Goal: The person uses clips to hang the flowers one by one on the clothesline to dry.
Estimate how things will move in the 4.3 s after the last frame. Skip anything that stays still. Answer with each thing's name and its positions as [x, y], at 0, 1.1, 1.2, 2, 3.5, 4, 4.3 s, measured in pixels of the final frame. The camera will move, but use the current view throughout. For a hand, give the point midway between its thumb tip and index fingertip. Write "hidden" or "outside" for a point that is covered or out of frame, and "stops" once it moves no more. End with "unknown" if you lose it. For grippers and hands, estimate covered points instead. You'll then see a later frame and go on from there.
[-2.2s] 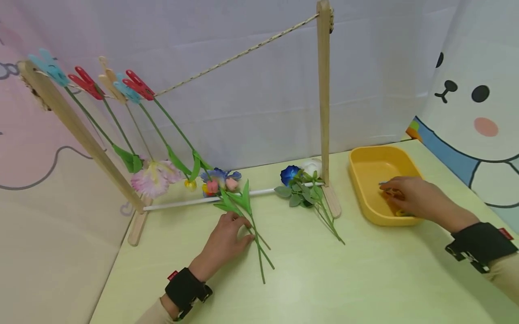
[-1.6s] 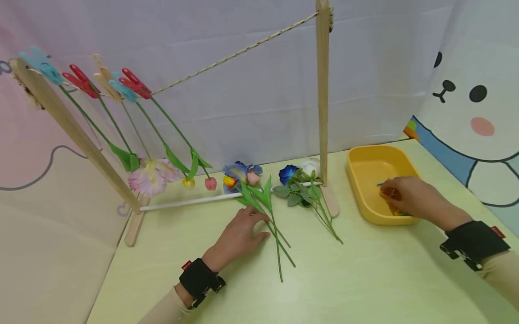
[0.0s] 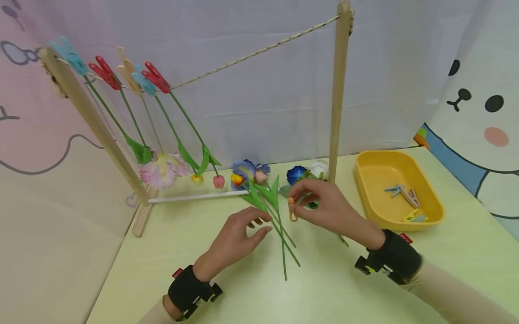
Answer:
orange clothespin: [292, 209] [263, 212] [259, 213] [256, 214] [212, 162] [189, 119] hidden
dark blue rose: [298, 178] [298, 178] [298, 178] [303, 196] [256, 186] [232, 170] hidden
left hand: [271, 226] [257, 215] [253, 214] [248, 215] [202, 164] [179, 117] unknown
right hand: [289, 205] [290, 207] [302, 205] [313, 214] [250, 155] [220, 141] unknown

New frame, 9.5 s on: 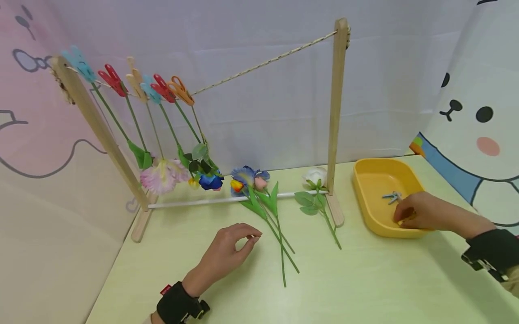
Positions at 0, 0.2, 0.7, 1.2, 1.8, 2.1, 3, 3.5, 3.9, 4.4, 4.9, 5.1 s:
yellow clothespin: hidden hidden [394, 218] [398, 199] [351, 195] [332, 205] [280, 219] [273, 214] [270, 218] [257, 220] [254, 219] [250, 217]
right hand: [397, 224] [395, 222] [389, 219] [389, 202] [350, 200] [329, 205] [284, 214] [282, 215] [279, 221] [278, 234] stops

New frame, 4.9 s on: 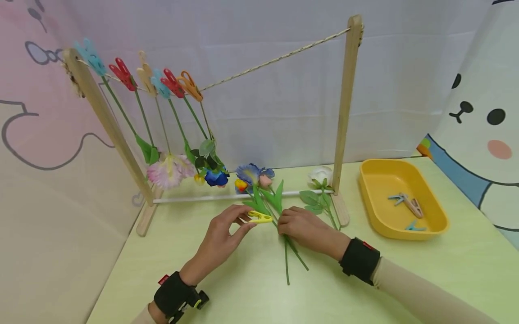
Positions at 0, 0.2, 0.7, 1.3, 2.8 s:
yellow clothespin: [259, 217] [256, 215] [244, 208] [235, 202] hidden
pale pink tulip: [281, 215] [281, 215] [274, 190] [271, 166] hidden
left hand: [254, 219] [249, 216] [236, 209] [227, 203] unknown
right hand: [280, 233] [279, 231] [275, 204] [272, 161] unknown

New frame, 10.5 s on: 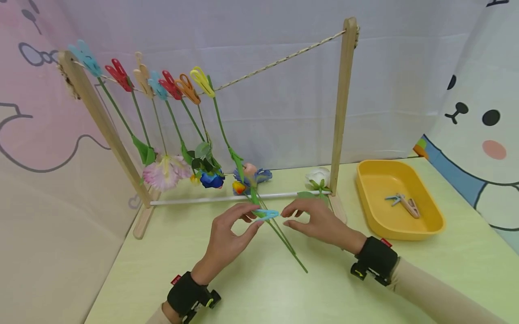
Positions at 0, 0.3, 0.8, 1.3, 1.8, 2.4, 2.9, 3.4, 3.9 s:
light blue clothespin: [267, 214] [257, 216] [248, 219] [248, 221] [250, 222] [248, 224] [247, 219] [244, 212] [235, 188]
blue-purple iris: [263, 200] [263, 200] [263, 201] [265, 201] [268, 201] [270, 201] [286, 195] [282, 175] [269, 168]
left hand: [260, 217] [251, 219] [242, 222] [242, 224] [243, 225] [242, 226] [240, 223] [236, 215] [226, 189]
right hand: [282, 221] [280, 223] [278, 225] [277, 227] [278, 228] [278, 226] [276, 213] [266, 183] [260, 161]

